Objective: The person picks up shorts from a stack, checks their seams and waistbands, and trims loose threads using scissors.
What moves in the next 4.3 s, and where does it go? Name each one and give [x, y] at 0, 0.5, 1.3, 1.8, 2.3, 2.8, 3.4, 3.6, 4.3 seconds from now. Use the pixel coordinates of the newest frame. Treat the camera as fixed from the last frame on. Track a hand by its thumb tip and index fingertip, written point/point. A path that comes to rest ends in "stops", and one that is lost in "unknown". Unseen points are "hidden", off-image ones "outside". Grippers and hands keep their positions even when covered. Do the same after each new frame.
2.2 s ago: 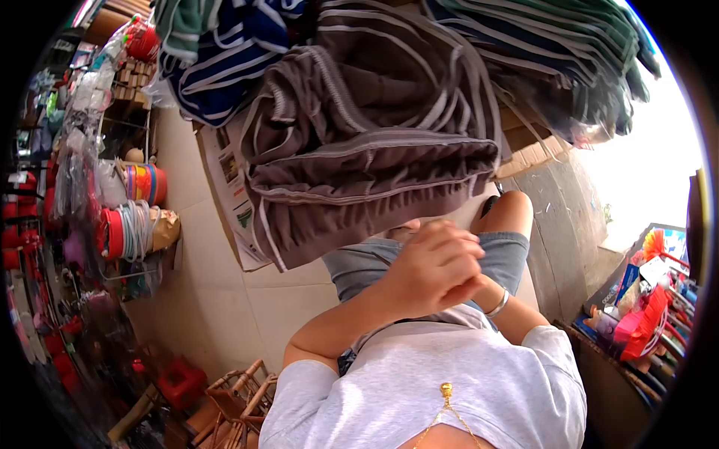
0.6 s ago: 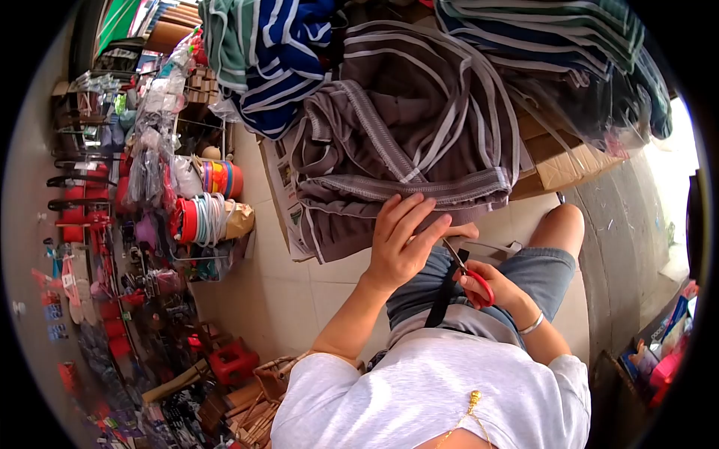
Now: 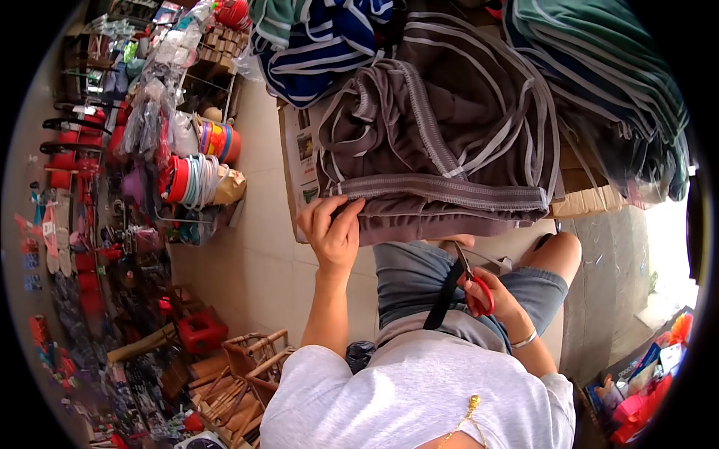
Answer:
red-handled scissors: [473, 282] [468, 280] [475, 278] [525, 271] [502, 250] [507, 238] [446, 282] [434, 278] [405, 268]
left hand: [348, 209]/[359, 203] [406, 212]/[413, 174] [439, 253]/[459, 231] [422, 164]/[428, 150] [416, 184]/[421, 175] [374, 229]/[380, 216] [377, 220]/[374, 217] [370, 220]/[367, 218] [369, 222]/[367, 220]
right hand: [465, 282]/[460, 287] [459, 278]/[456, 284] [467, 272]/[464, 280] [513, 276]/[514, 254] [474, 275]/[489, 229] [490, 248]/[498, 219] [440, 312]/[424, 273] [434, 300]/[407, 281] [404, 265]/[388, 281]

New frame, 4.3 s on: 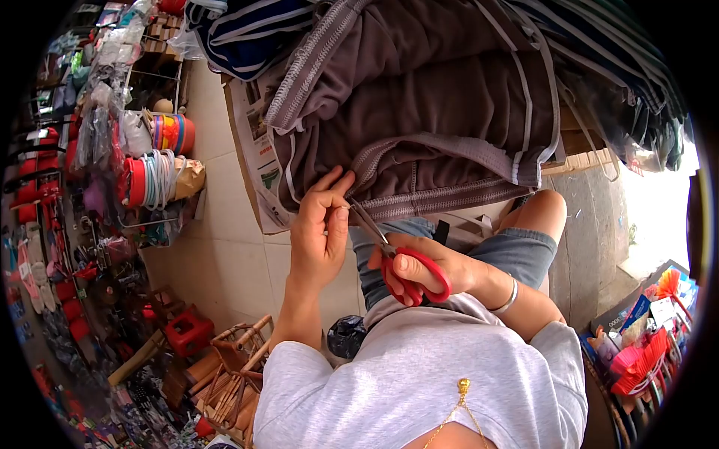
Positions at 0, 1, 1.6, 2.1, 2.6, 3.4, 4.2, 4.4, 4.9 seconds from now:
red-handled scissors: [394, 256] [405, 269] [425, 271] [423, 277] [425, 263] [418, 271] [376, 255] stops
left hand: [344, 205]/[341, 203] [504, 294]/[502, 285] [327, 223]/[325, 197] [343, 221]/[334, 207] [349, 216]/[340, 211] [316, 204]/[318, 206] [316, 208]/[318, 212] stops
right hand: [395, 256]/[375, 271] [413, 290]/[408, 291] [413, 279]/[410, 280] [419, 299]/[404, 284] [423, 283]/[409, 273] [429, 295]/[387, 275] [388, 244]/[361, 277] [384, 229]/[352, 273] [380, 234]/[353, 271]

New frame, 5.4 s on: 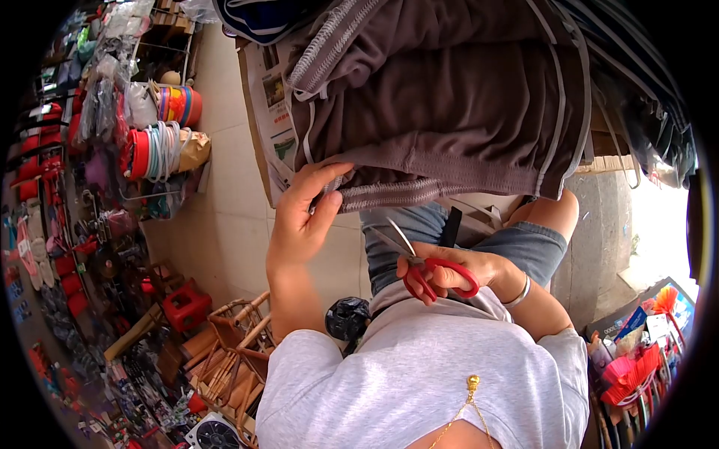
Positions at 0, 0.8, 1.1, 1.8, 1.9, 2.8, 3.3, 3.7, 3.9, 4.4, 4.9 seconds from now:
brown shorts with white stripes: [440, 97] [442, 88] [438, 82] stops
red-handled scissors: [425, 265] [405, 237] [400, 215] [390, 209] [390, 210] [370, 212] [379, 217] [388, 227] [392, 224] stops
left hand: [337, 195]/[340, 170] [322, 177]/[322, 171] [317, 154]/[318, 149] [315, 151]/[318, 146] [316, 152]/[318, 147] [311, 153]/[313, 139] [310, 153]/[310, 140] [315, 160]/[319, 158] [302, 167]/[312, 160] [328, 168]/[324, 159] [310, 169]/[310, 169]
right hand: [444, 274]/[399, 279] [411, 248]/[383, 251] [414, 222]/[382, 234] [410, 198]/[373, 226] [411, 205]/[373, 227] [392, 196]/[351, 229] [401, 206]/[361, 234] [417, 208]/[369, 244] [417, 207]/[374, 242] [416, 211]/[374, 243] [412, 218]/[373, 245]

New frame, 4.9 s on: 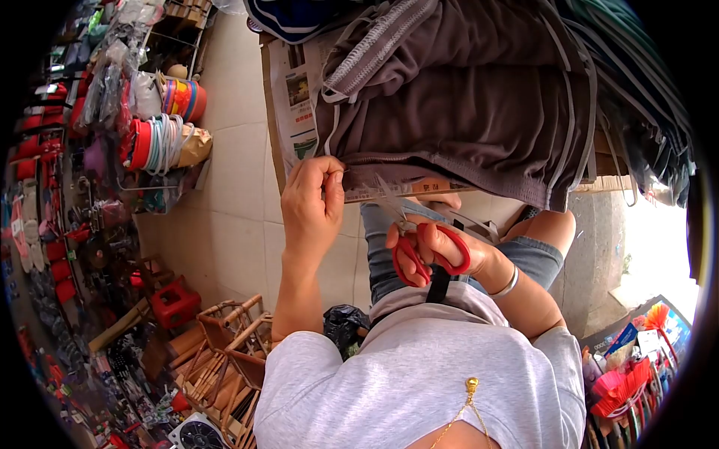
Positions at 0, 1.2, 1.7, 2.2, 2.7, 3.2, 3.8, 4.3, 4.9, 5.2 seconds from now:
red-handled scissors: [415, 232] [422, 235] [412, 235] [392, 224] [392, 222] [447, 242] [480, 256] [485, 261] stops
left hand: [332, 171]/[332, 171] [350, 176]/[349, 169] [337, 180]/[336, 176] [335, 182]/[333, 181] [334, 183]/[331, 180] [350, 191]/[345, 191] [452, 266]/[457, 265] [373, 192]/[375, 184] [364, 193]/[356, 173] [388, 214]/[377, 193]
right hand: [436, 223]/[391, 250] [443, 226]/[398, 251] [432, 224]/[391, 253] [398, 214]/[374, 244] [393, 213]/[375, 243] [465, 241]/[425, 253] [494, 260]/[464, 264] [490, 264]/[469, 264] [490, 259]/[471, 263] unknown

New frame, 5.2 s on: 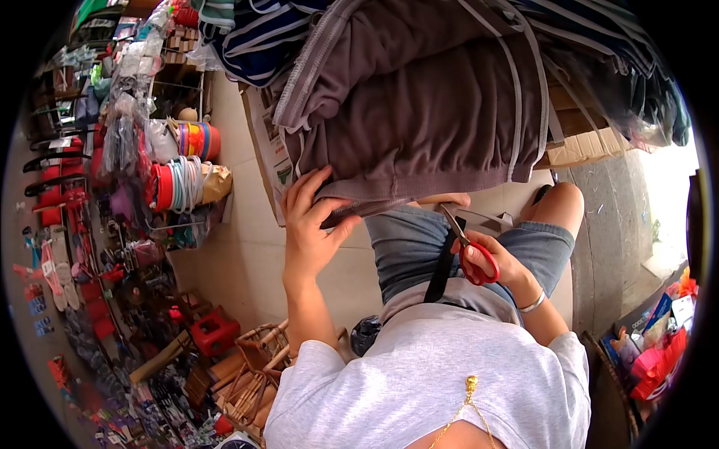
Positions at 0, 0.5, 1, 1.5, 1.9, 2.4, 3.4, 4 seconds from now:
brown shorts with white stripes: [412, 108] [414, 108] [419, 102] [419, 102] [421, 88] [410, 88] [429, 91] [400, 79]
red-handled scissors: [470, 245] [469, 244] [469, 243] [482, 257] [534, 193] [519, 176] [559, 178] [548, 171]
left hand: [356, 218]/[342, 202] [346, 210]/[339, 212] [397, 255]/[385, 255] [407, 205]/[425, 180] [388, 163]/[392, 148] [370, 132]/[378, 110] [289, 172]/[283, 163] [248, 187]/[230, 146]

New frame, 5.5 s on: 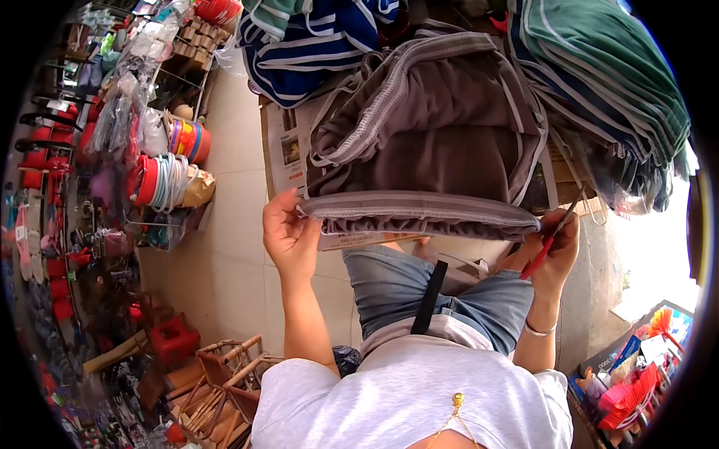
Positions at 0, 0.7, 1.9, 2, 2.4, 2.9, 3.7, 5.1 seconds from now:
brown shorts with white stripes: [427, 146] [448, 133] [458, 127] [467, 138] [238, 57] outside outside outside
red-handled scissors: [549, 239] [570, 208] [565, 186] [572, 188] [574, 187] [575, 188] [574, 194] [572, 195]
left hand: [318, 215]/[290, 189] [329, 179]/[329, 150] [394, 155]/[409, 106] [401, 157]/[402, 134] unknown
right hand: [528, 234]/[546, 218] [551, 200]/[570, 174] [542, 188]/[548, 156] [548, 193]/[560, 163] [545, 202]/[560, 170] [550, 199]/[562, 172] [549, 199]/[561, 173] [548, 201]/[559, 179]

